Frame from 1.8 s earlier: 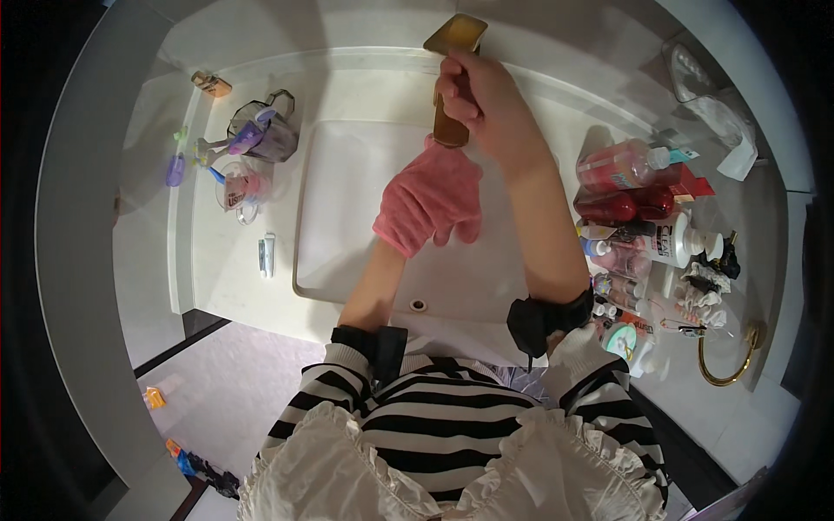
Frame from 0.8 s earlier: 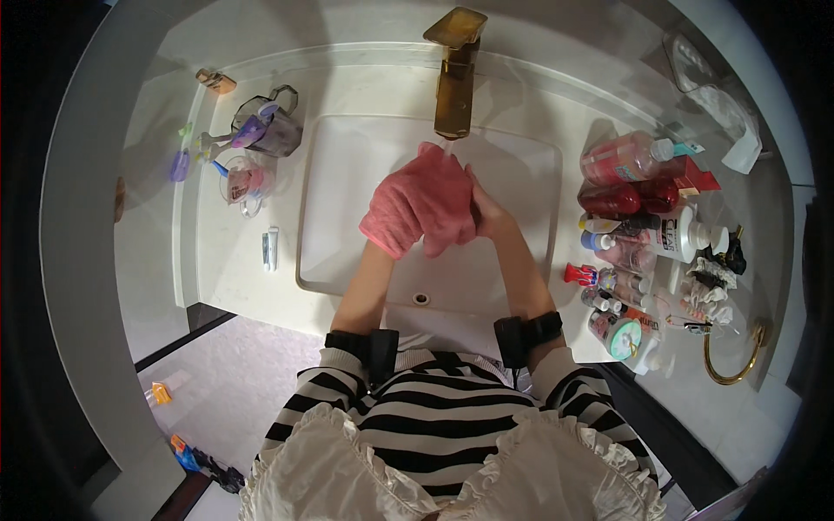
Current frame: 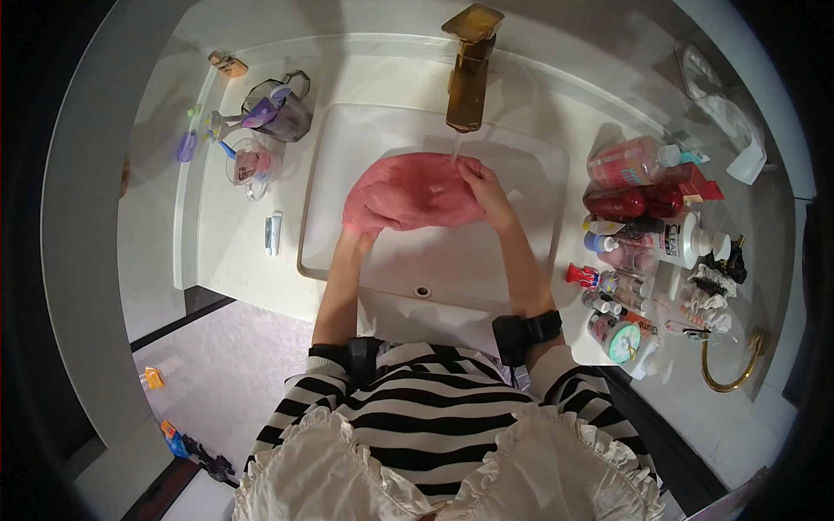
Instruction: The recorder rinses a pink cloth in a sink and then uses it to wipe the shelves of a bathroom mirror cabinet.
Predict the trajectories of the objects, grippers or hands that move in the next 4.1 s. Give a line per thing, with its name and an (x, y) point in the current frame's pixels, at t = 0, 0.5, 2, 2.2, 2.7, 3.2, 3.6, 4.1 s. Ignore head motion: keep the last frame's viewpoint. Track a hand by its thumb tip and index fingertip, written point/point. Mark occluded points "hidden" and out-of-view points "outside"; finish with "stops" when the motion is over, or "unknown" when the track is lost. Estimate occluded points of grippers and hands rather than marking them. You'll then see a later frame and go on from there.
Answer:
pink cleaning cloth: (414, 191) (424, 188) (446, 188) (445, 189) (447, 186) (435, 179) (434, 187) (429, 186)
left hand: (369, 192)/(383, 185) (383, 179)/(402, 172) (456, 161)/(462, 168) (449, 163)/(460, 171) (455, 162)/(462, 175) (442, 151)/(455, 160) (411, 154)/(429, 162) (369, 183)/(385, 186)
right hand: (463, 163)/(455, 161) (480, 154)/(468, 160) (457, 158)/(450, 164) (459, 154)/(450, 166) (459, 153)/(449, 163) (456, 154)/(447, 162) (462, 151)/(459, 160) (500, 154)/(503, 151)

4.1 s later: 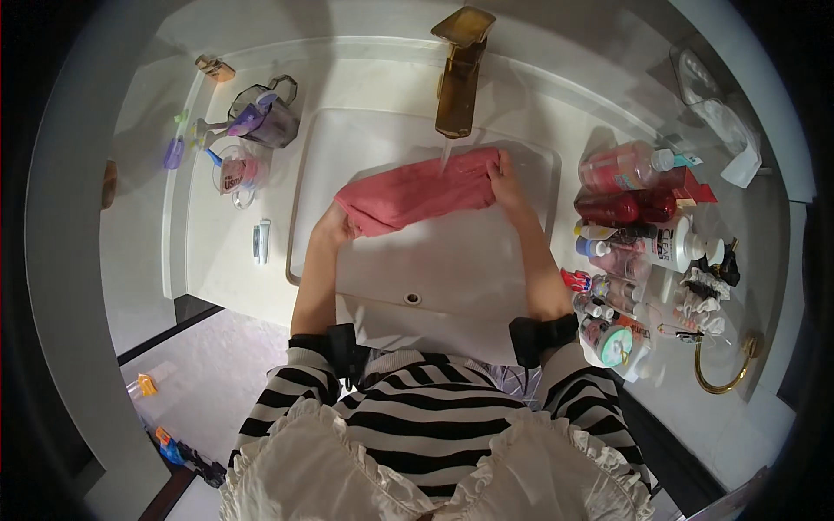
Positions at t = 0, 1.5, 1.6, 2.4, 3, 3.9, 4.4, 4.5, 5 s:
pink cleaning cloth: (417, 191) (426, 192) (427, 193) (431, 191) (438, 183) (440, 186) (438, 189) (435, 182) (423, 201)
left hand: (357, 189)/(372, 192) (381, 187)/(368, 152) (388, 191)/(375, 153) (424, 206)/(396, 168) (418, 193)/(419, 172) (420, 198)/(440, 166) (429, 186)/(429, 178) (428, 185)/(422, 182) (429, 203)/(427, 203)
right hand: (489, 159)/(492, 155) (485, 166)/(479, 177) (478, 166)/(471, 177) (452, 162)/(439, 160) (468, 187)/(469, 177) (440, 190)/(437, 191) (432, 207)/(440, 205) (433, 195)/(439, 189) (425, 182)/(425, 179)

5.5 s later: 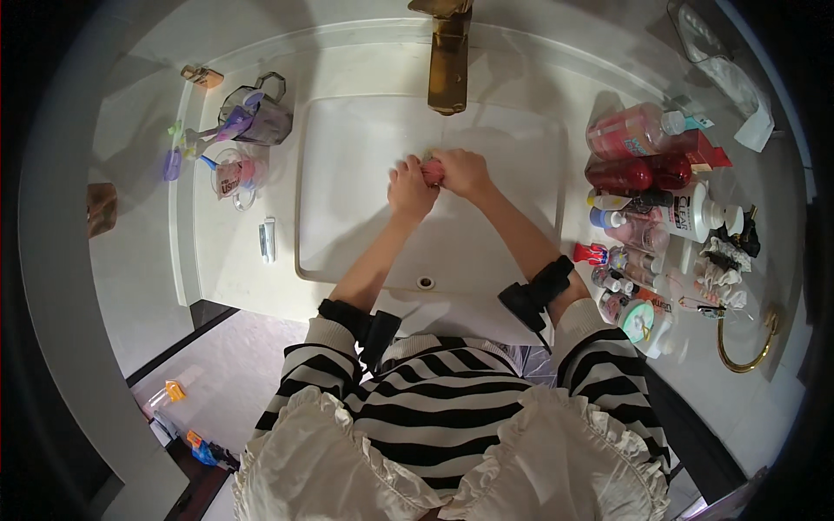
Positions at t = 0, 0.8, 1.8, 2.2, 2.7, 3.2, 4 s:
pink cleaning cloth: (431, 172) (436, 155) (466, 160) (461, 146) (426, 173) (437, 214) (457, 210)
left hand: (433, 197)/(422, 178) (436, 162)/(431, 160) (459, 176)/(451, 172) (455, 169)/(443, 160) (408, 191)/(401, 176) (424, 209)/(438, 192) (442, 198)/(452, 189)
right hand: (439, 174)/(438, 159) (442, 154)/(449, 151) (481, 157)/(481, 140) (471, 57)/(450, 9) (467, 93)/(475, 57) (433, 238)/(429, 225) (452, 239)/(455, 230)

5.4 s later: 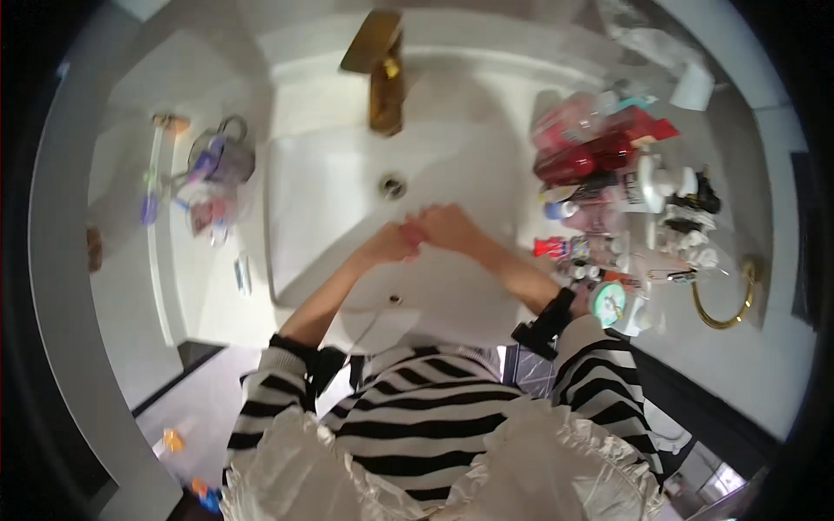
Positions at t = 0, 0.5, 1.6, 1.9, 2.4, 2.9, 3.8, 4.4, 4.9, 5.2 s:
pink cleaning cloth: (413, 233) (418, 214) (415, 235) (409, 216) (408, 206) (430, 231) (429, 230) (415, 227) (434, 195) (435, 215)
left hand: (417, 257)/(420, 246) (409, 234)/(419, 214) (401, 231)/(397, 227) (404, 221)/(401, 219) (408, 216)/(400, 207) (453, 236)/(429, 243) (445, 232)/(430, 238) (419, 243)/(409, 237) (411, 203)/(407, 175) (398, 210)/(391, 197)
right hand: (423, 233)/(416, 221) (424, 241)/(423, 235) (417, 263)/(423, 252) (417, 224)/(416, 214) (425, 215)/(425, 207) (430, 210)/(433, 205) (423, 217)/(420, 209) (421, 237)/(424, 219) (440, 207)/(454, 179) (459, 188)/(444, 199)

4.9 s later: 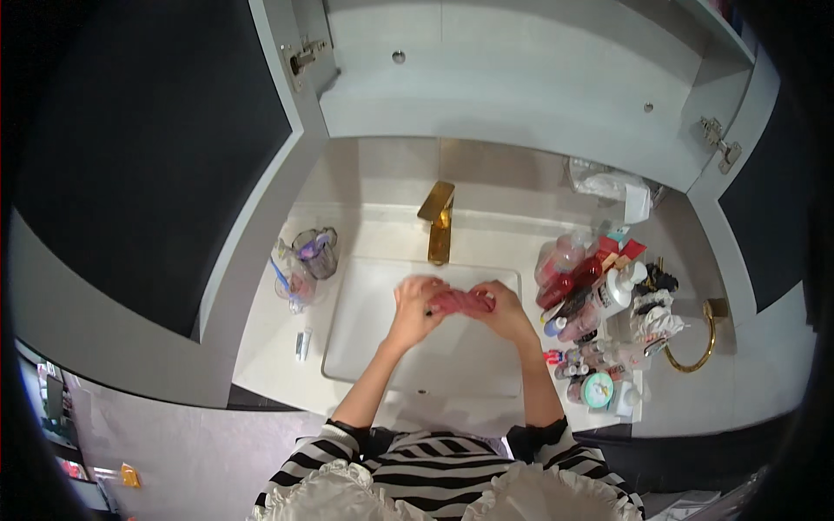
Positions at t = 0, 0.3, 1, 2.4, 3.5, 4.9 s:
pink cleaning cloth: (460, 303) (460, 314) (452, 319) (443, 318) (511, 280) (369, 138)
left hand: (444, 310)/(444, 288) (437, 306)/(434, 295) (433, 306)/(432, 308) (385, 280)/(382, 287) (354, 286)/(354, 276) (354, 300)/(357, 293)
right hand: (464, 310)/(474, 294) (477, 298)/(466, 309) (476, 308)/(458, 313) (517, 317)/(509, 316) (494, 255)/(487, 255) (337, 172)/(345, 169)

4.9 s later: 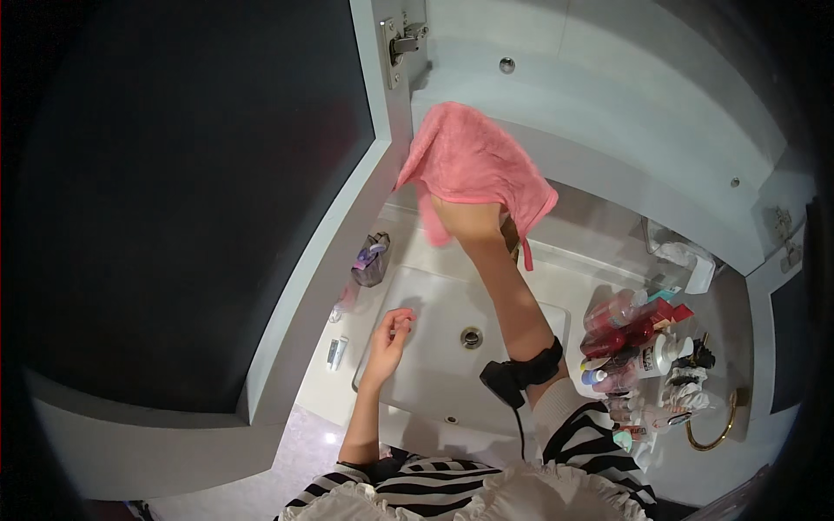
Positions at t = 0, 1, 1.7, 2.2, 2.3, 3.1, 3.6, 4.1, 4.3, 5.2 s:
pink cleaning cloth: (473, 163) (479, 176) (454, 164) (446, 158) (446, 162) (494, 181) (684, 250) (703, 255) (663, 252) (713, 252)
left hand: (407, 321)/(410, 313) (416, 319)/(422, 311) (435, 319)/(443, 311) (430, 322)/(439, 316) (421, 328)/(429, 321) (408, 326)/(414, 318) (420, 320)/(426, 315) (425, 321)/(431, 315) (442, 320)/(447, 315) (456, 321)/(462, 318)
right hand: (430, 196)/(437, 191) (427, 195)/(439, 185) (416, 216)/(425, 176) (405, 207)/(408, 170) (416, 203)/(424, 169) (476, 214)/(486, 197) (680, 250)/(696, 245) (704, 245)/(716, 246) (669, 238)/(700, 233) (730, 236)/(729, 228)

